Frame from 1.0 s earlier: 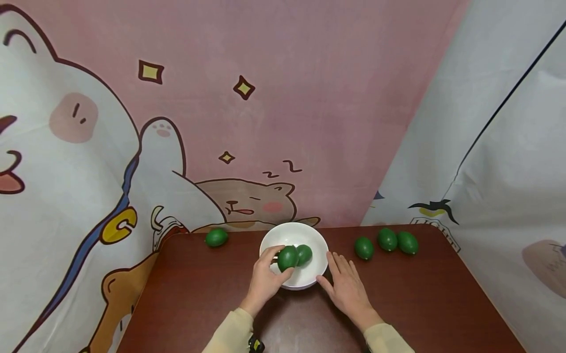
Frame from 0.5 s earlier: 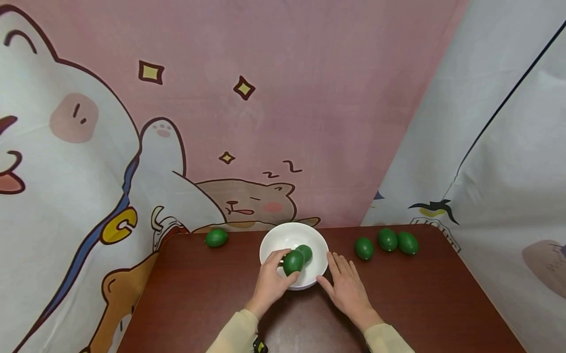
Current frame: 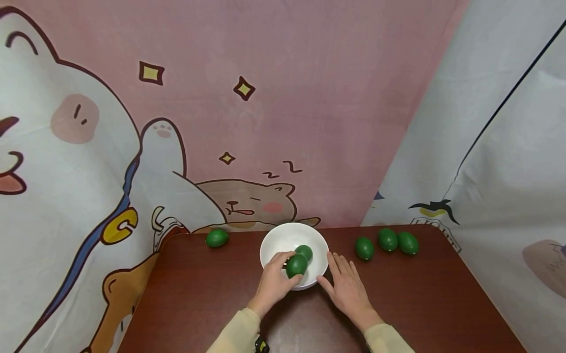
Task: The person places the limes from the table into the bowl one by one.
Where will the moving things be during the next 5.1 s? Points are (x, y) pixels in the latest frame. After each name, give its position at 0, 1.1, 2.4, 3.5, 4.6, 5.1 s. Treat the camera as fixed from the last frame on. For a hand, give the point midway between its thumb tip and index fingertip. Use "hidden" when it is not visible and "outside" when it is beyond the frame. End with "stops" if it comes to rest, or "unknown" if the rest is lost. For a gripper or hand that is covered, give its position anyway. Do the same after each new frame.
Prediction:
left hand: (305, 265) (314, 269) (310, 272) (308, 268) (292, 259) (281, 257)

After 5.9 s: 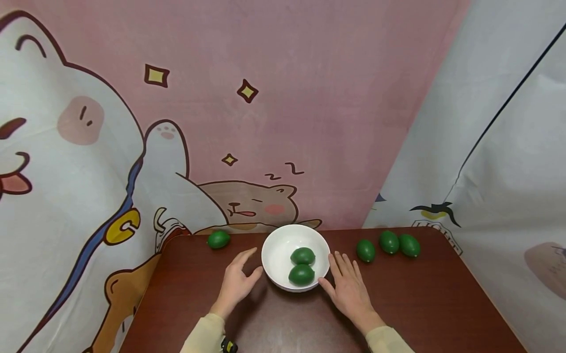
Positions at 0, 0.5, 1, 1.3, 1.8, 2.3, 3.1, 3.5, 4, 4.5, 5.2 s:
left hand: (265, 259) (256, 260) (246, 258) (243, 255) (239, 248) (236, 242) (227, 237) (224, 236) (223, 235) (224, 237) (224, 240)

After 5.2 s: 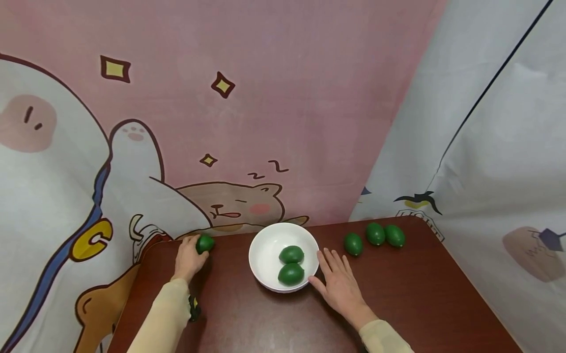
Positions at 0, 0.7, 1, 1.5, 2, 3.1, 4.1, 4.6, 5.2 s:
green lime: (204, 243) (210, 250) (210, 251) (214, 255) (217, 259) (224, 268) (224, 267) (224, 264) (227, 260)
left hand: (208, 244) (214, 250) (216, 251) (220, 255) (224, 260) (230, 268) (231, 265) (232, 262) (235, 259)

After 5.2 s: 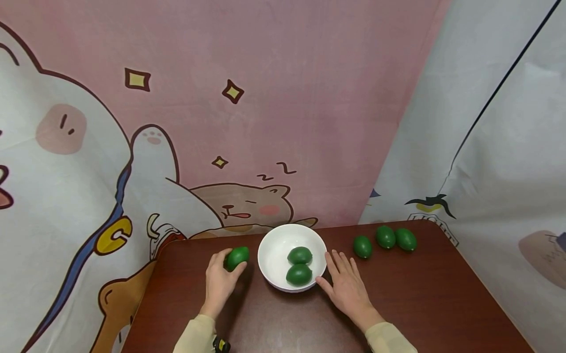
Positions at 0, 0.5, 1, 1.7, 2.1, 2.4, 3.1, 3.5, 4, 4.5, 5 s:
green lime: (236, 258) (240, 255) (243, 253) (250, 250) (253, 250) (254, 249) (259, 247) (263, 246) (267, 244) (274, 242) (278, 240)
left hand: (245, 257) (248, 255) (252, 252) (258, 250) (261, 250) (263, 249) (269, 248) (272, 246) (276, 244) (283, 241) (286, 239)

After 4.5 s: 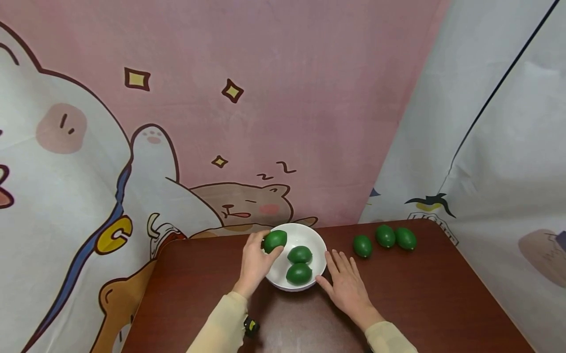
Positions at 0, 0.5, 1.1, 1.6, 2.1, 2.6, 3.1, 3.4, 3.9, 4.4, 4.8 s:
green lime: (274, 241) (278, 239) (280, 239) (283, 238) (284, 239) (286, 241) stops

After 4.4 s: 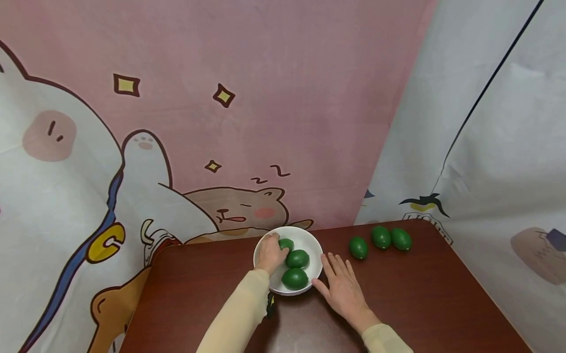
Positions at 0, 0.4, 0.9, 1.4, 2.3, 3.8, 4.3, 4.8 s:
left hand: (289, 244) (288, 245) (286, 245) (284, 246) (281, 249) (264, 267) stops

